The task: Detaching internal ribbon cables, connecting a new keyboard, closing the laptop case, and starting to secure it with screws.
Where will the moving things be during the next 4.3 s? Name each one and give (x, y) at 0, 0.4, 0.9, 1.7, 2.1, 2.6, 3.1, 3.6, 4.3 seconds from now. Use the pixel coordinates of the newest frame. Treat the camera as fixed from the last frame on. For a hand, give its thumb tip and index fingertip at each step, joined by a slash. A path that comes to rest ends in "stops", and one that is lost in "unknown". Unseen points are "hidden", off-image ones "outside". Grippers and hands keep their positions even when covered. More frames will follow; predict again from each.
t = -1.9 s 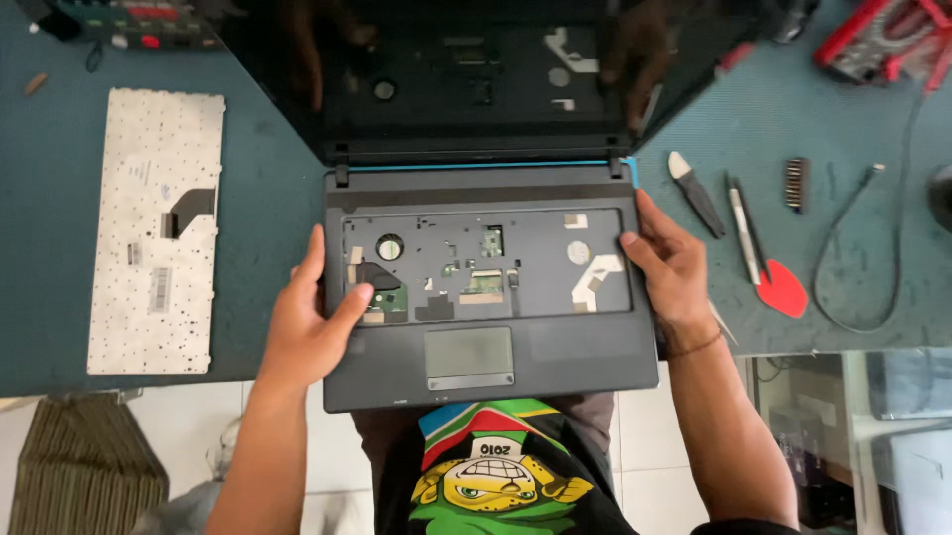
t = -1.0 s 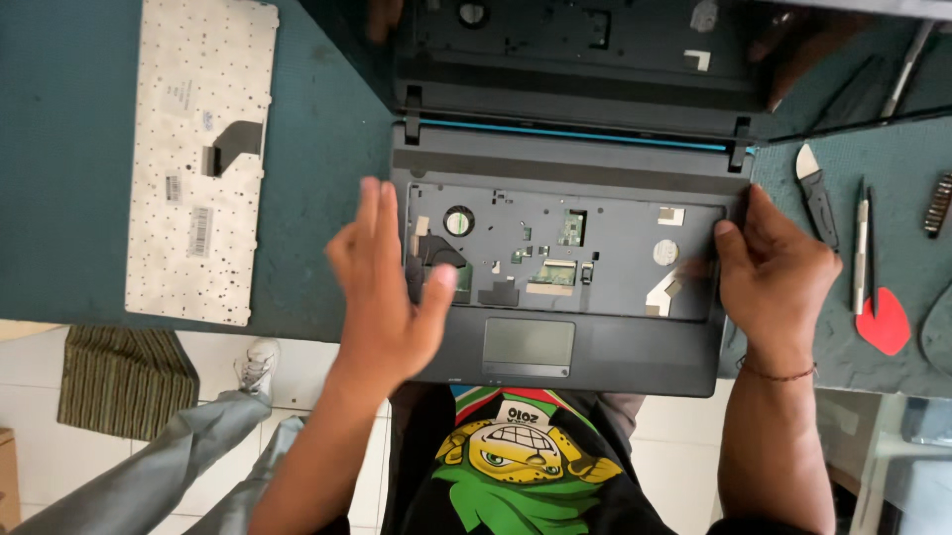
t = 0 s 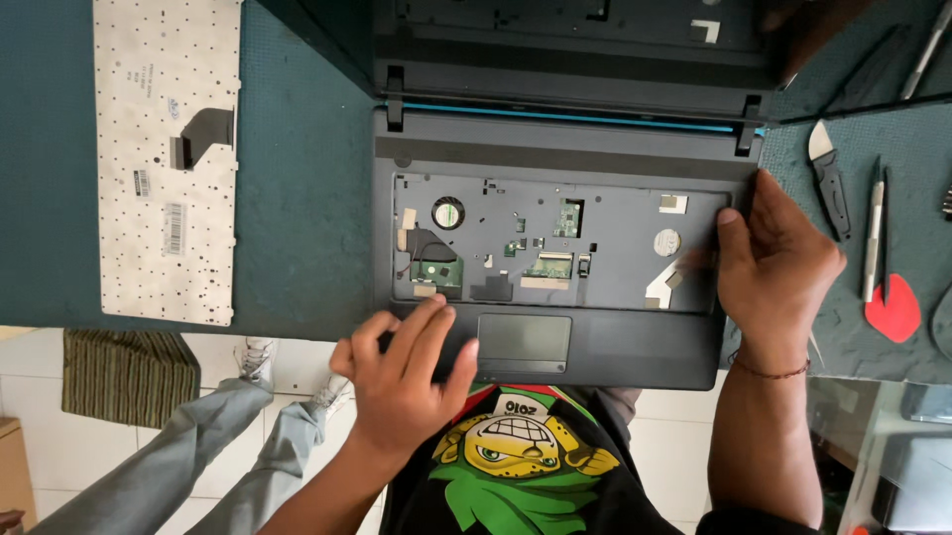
left hand: (470, 340)/(447, 316) (621, 411)/(655, 340) (465, 281)/(459, 249) (382, 293)/(383, 269) (386, 296)/(391, 274) (389, 296)/(383, 274) (406, 298)/(403, 281) (417, 298)/(408, 279) (419, 296)/(410, 278)
right hand: (732, 216)/(762, 177) (730, 216)/(756, 176) (728, 212)/(751, 174) (537, 276)/(534, 258) (421, 261)/(410, 268) (397, 262)/(407, 273) (407, 275)/(416, 276) (409, 272)/(419, 282) (414, 273)/(424, 277)

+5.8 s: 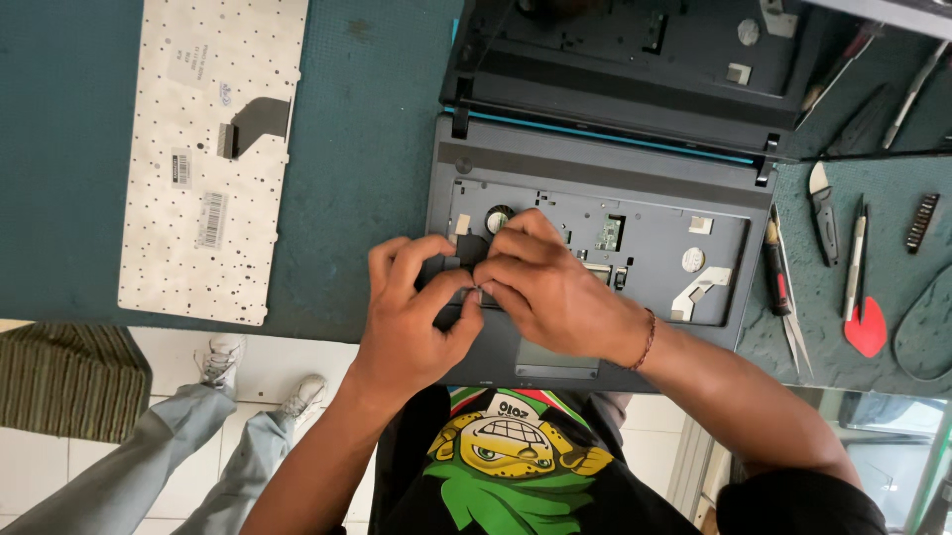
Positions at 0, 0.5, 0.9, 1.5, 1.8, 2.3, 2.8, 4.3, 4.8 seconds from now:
left hand: (470, 286)/(470, 286) (426, 283)/(432, 274) (435, 291)/(438, 281) (458, 298)/(454, 293) (456, 298)/(457, 294) (462, 301)/(451, 297) (461, 300)/(449, 297) (520, 292)/(508, 275) (626, 312)/(623, 283)
right hand: (484, 278)/(491, 290) (458, 268)/(464, 280) (451, 257)/(469, 273) (461, 269)/(474, 273) (469, 265)/(473, 272) (470, 256)/(478, 275) (471, 255)/(478, 281) (660, 284)/(653, 282) (642, 299)/(635, 289)

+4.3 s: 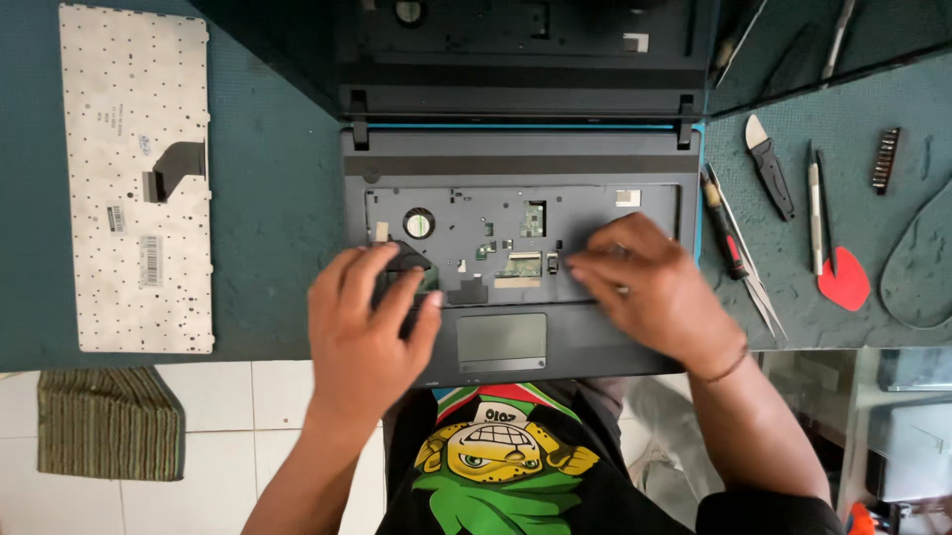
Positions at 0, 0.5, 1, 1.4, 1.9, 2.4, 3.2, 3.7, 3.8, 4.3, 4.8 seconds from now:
left hand: (434, 292)/(421, 276) (547, 297)/(541, 269) (539, 288)/(550, 271) (545, 268)/(540, 264) (535, 271)/(530, 268) (551, 289)/(534, 280) (554, 288)/(536, 276) (559, 290)/(538, 280) (558, 288)/(540, 279) (561, 292)/(544, 273) (558, 313)/(551, 278)
right hand: (576, 265)/(568, 264) (562, 282)/(556, 273) (565, 275)/(561, 284) (563, 277)/(563, 284) (563, 270)/(558, 271) (561, 272)/(560, 269) (562, 272)/(559, 269) (571, 264)/(571, 261) (572, 259)/(570, 256) (564, 262)/(562, 259) (567, 262)/(561, 264)

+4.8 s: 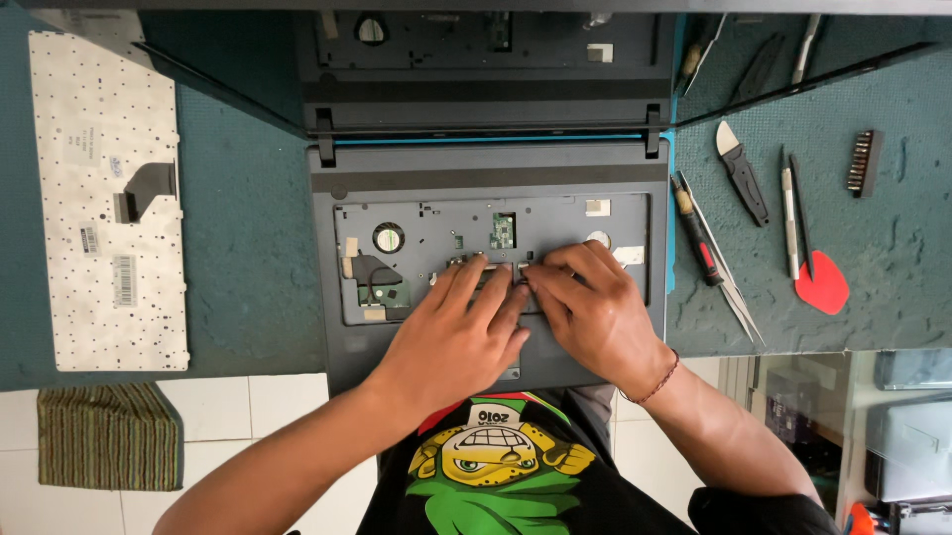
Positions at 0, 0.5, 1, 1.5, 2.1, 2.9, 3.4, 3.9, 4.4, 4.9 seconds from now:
black laptop keyboard with silver back: (112, 205) (112, 205) (112, 205) (112, 205) (112, 205) (112, 205) (112, 205) (112, 205) (126, 225) (70, 256)
left hand: (526, 324)/(519, 290) (535, 336)/(522, 287) (550, 353)/(525, 289) (540, 344)/(518, 288) (417, 338)/(400, 298) (127, 344)/(6, 366) (152, 359)/(16, 378) (126, 400)/(46, 401) (115, 411)/(79, 395) (99, 450)/(71, 388)
right hand: (535, 274)/(529, 275) (548, 275)/(540, 267) (548, 293)/(530, 280) (587, 297)/(581, 276) (540, 301)/(525, 279) (530, 316)/(519, 284) (299, 360)/(270, 324) (155, 389)/(125, 359) (168, 381)/(140, 366) (130, 424)/(108, 402)

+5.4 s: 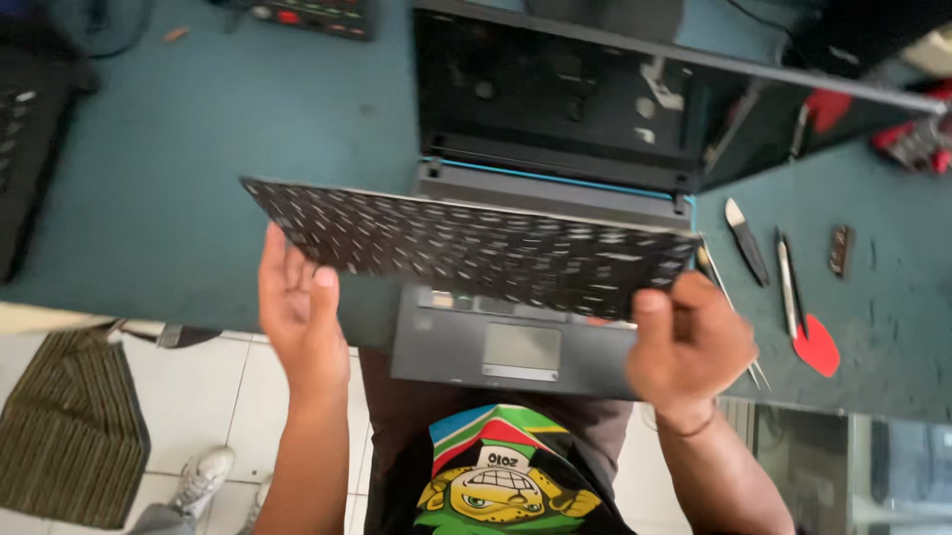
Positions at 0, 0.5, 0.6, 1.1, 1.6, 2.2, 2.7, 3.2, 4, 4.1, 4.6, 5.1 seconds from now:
black laptop keyboard with silver back: (479, 253) (582, 257) (578, 262) (564, 292) (563, 350) (552, 346) (555, 339) (554, 337) stops
left hand: (322, 278)/(274, 241) (442, 271)/(430, 236) (453, 263)/(443, 237) (457, 284)/(427, 267) (451, 397)/(456, 345) (453, 405)/(455, 358) (456, 403)/(465, 335) (459, 405)/(458, 350) (460, 393)/(460, 343) (462, 389)/(461, 342) (462, 378)/(467, 326) (461, 389)/(471, 332)
right hand: (657, 290)/(660, 289) (731, 290)/(722, 290) (722, 297)/(726, 288) (696, 317)/(713, 308) (686, 374)/(691, 367) (552, 353)/(542, 301) (562, 308)/(564, 318) (550, 285)/(553, 274) (581, 316)/(592, 313) (591, 342)/(583, 334) (564, 318)/(554, 300) (555, 303)/(552, 297)

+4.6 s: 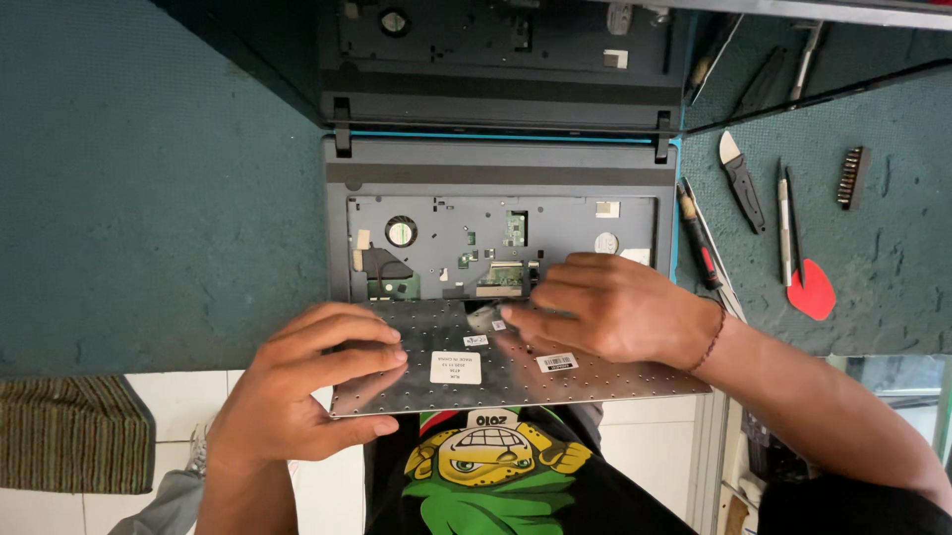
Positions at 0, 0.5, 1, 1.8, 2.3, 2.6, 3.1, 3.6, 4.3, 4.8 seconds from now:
black laptop keyboard with silver back: (512, 355) (512, 358) (508, 360) (498, 342) (497, 341) stops
left hand: (400, 428)/(401, 361) (402, 439)/(406, 367) (400, 449)/(410, 362) (445, 356)/(446, 320) (500, 288)/(490, 283) (498, 279)/(485, 276) (499, 279)/(491, 278) (496, 286)/(498, 288) (493, 284)/(491, 293) (493, 284)/(482, 297)
right hand: (522, 325)/(506, 310) (507, 316)/(502, 310) (511, 302)/(524, 299) (518, 278)/(518, 288) (524, 270)/(520, 279) (519, 269)/(519, 276) (522, 267)/(518, 276) (524, 269)/(517, 272) (516, 272)/(524, 280) (529, 250)/(526, 252)

